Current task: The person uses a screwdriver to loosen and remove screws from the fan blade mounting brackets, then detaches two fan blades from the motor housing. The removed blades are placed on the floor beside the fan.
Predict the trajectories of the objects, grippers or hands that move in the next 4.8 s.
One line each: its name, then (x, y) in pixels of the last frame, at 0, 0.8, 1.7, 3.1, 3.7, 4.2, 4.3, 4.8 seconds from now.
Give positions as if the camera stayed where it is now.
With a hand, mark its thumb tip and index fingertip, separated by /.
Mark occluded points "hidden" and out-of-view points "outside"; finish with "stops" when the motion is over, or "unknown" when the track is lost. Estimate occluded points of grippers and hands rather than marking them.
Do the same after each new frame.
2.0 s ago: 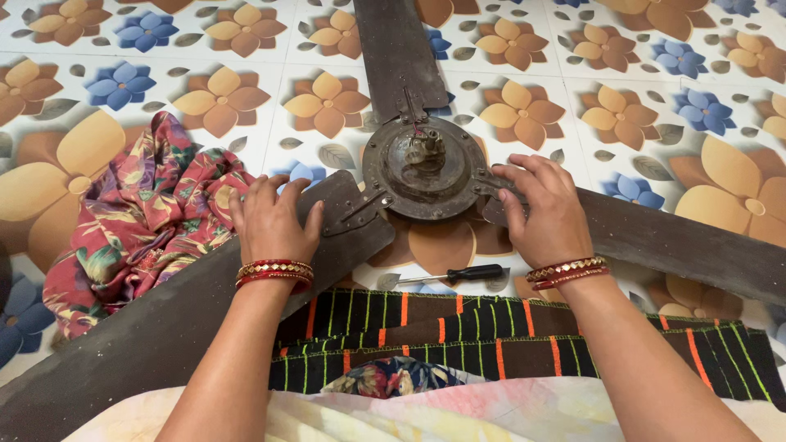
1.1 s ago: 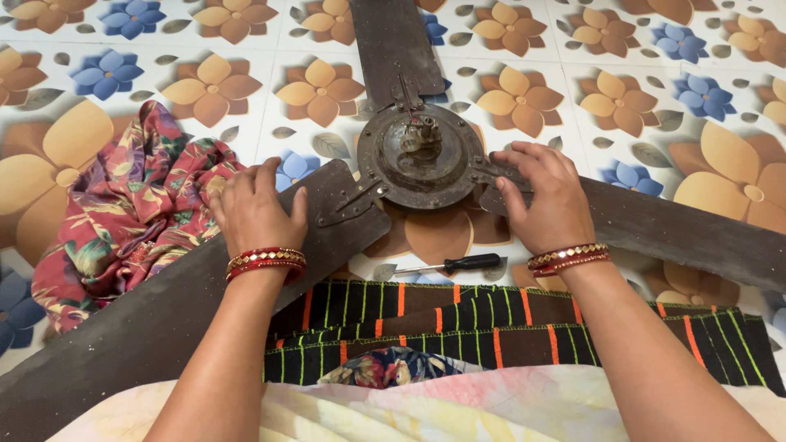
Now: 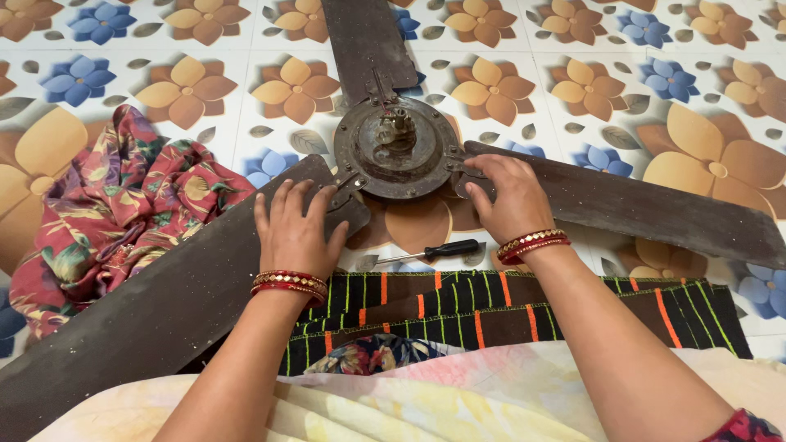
black-handled screwdriver: (430, 253) (427, 252) (479, 175) (503, 132) (486, 135) (482, 132) (481, 132) (473, 133)
left hand: (342, 226)/(329, 188) (345, 234)/(331, 186) (340, 269)/(314, 178) (429, 217)/(427, 136) (429, 215)/(415, 148) stops
right hand: (469, 187)/(469, 165) (454, 259)/(451, 237) (518, 196)/(507, 169) (517, 131)/(529, 107) (494, 137)/(504, 111) (493, 127)/(508, 103) (489, 129)/(508, 105) (480, 128)/(501, 108)

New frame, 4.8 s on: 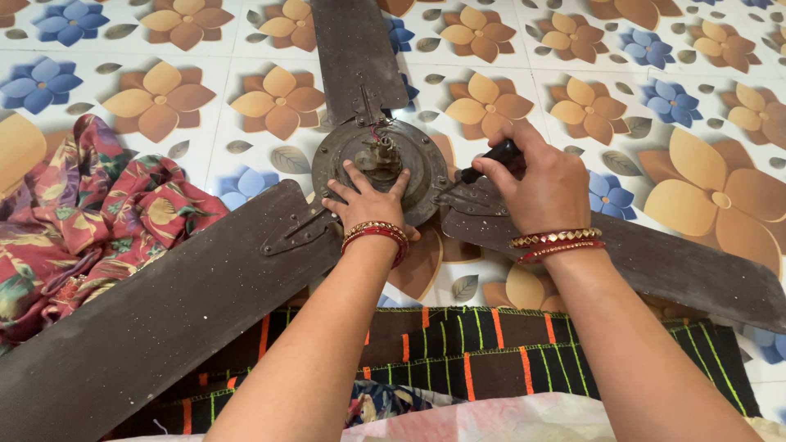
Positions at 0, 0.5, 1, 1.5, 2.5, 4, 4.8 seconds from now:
left hand: (419, 243)/(406, 171) (418, 244)/(406, 172) (419, 244)/(408, 172) (418, 243)/(406, 173) (414, 241)/(407, 174) (412, 232)/(392, 156) (413, 235)/(372, 151)
right hand: (477, 162)/(501, 142) (464, 172)/(477, 157) (471, 189)/(465, 177) (457, 184)/(501, 164) (475, 167)/(480, 166) (447, 155)/(465, 141) (489, 88)/(474, 141)

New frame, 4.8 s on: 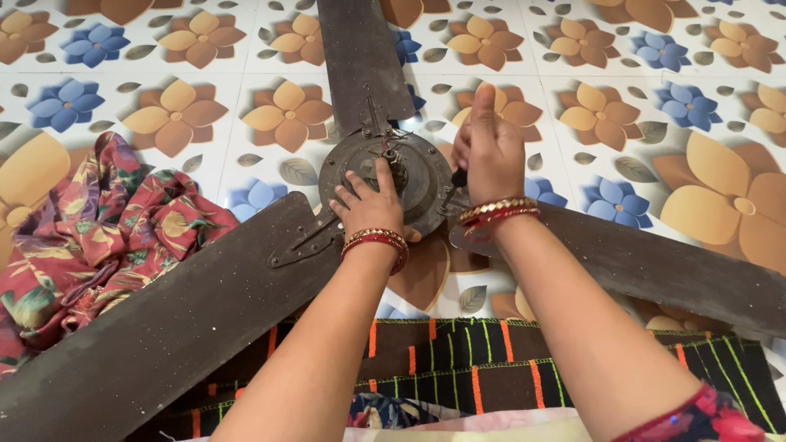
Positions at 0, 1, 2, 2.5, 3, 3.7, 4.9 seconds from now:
black-handled screwdriver: (459, 178) (460, 175) (461, 168) (458, 172) (457, 169) (471, 164) (459, 169)
right hand: (489, 95)/(475, 148) (452, 156)/(463, 146) (459, 147)/(460, 117) (437, 155)/(458, 134) (452, 143)/(464, 124) (472, 140)/(484, 110) (451, 147)/(476, 122)

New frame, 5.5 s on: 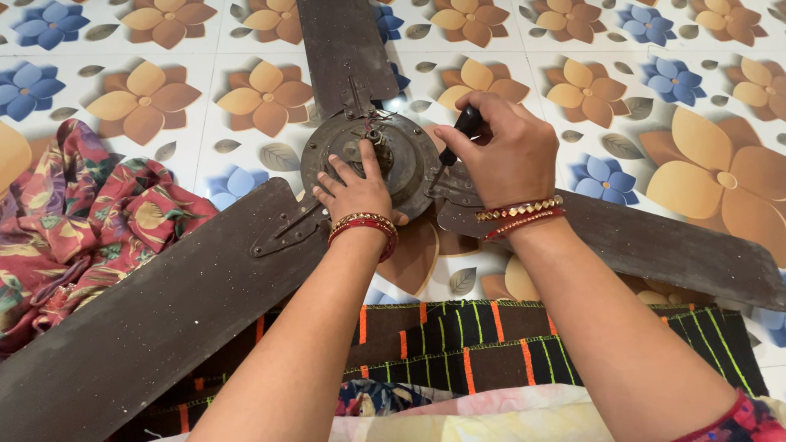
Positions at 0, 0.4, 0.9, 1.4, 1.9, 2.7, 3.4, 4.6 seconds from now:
right hand: (438, 130)/(464, 103) (433, 130)/(460, 106) (451, 125)/(443, 105) (458, 62)/(457, 112) (459, 72)/(462, 138) (429, 136)/(455, 119) (456, 136)/(444, 107) (454, 155)/(430, 132)

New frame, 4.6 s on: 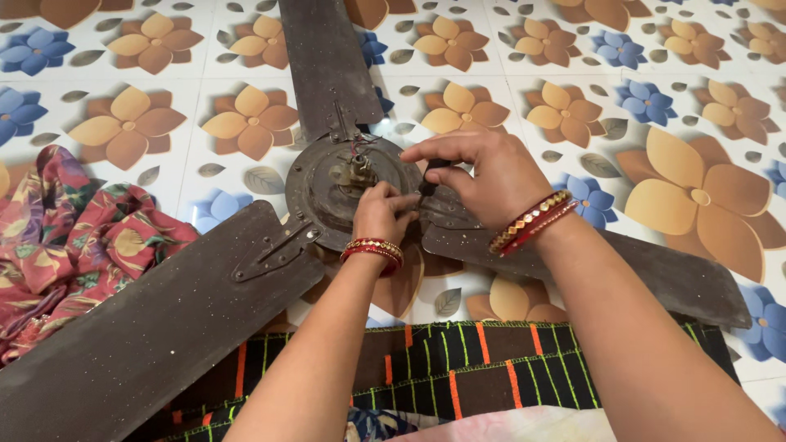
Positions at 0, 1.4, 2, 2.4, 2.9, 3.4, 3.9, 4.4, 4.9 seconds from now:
left hand: (414, 218)/(416, 199) (415, 219)/(412, 207) (410, 221)/(413, 200) (411, 219)/(411, 206) (412, 219)/(412, 204) (415, 225)/(410, 196) (418, 220)/(405, 211) (414, 223)/(408, 212) (413, 221)/(414, 205)
right hand: (437, 178)/(413, 156) (415, 172)/(403, 141) (431, 153)/(422, 128) (428, 153)/(442, 128) (420, 160)/(429, 127) (413, 155)/(430, 131) (429, 153)/(440, 126) (423, 155)/(441, 130) (430, 154)/(438, 120)

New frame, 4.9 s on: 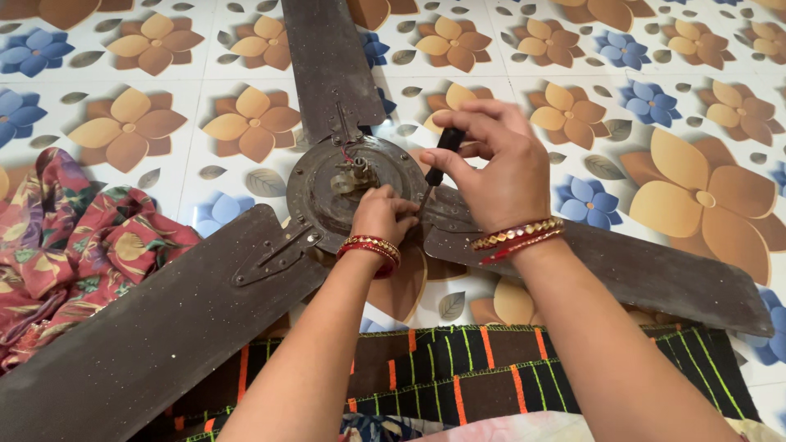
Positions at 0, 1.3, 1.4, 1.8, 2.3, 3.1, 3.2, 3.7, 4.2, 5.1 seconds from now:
black-handled screwdriver: (435, 174) (430, 231) (434, 243) (430, 245) (434, 233) (461, 170) (462, 171) (473, 161) (473, 158) (449, 168)
small dark screw: hidden (416, 220) (416, 220) (420, 218) (472, 204) (538, 186) (539, 191) hidden hidden hidden
left hand: (413, 223)/(414, 207) (420, 250)/(417, 234) (416, 257)/(416, 239) (415, 258)/(415, 239) (417, 243)/(412, 235) (455, 180)/(455, 190) (454, 181)/(454, 190) (460, 175)/(464, 184) (415, 233)/(401, 205) (416, 237)/(413, 209)
right hand: (432, 156)/(440, 121) (468, 209)/(472, 217) (475, 222)/(491, 227) (428, 223)/(429, 214) (455, 190)/(458, 182) (540, 193)/(542, 186) (548, 178)/(551, 175) (524, 133)/(522, 116) (486, 142)/(501, 115) (450, 146)/(477, 123)

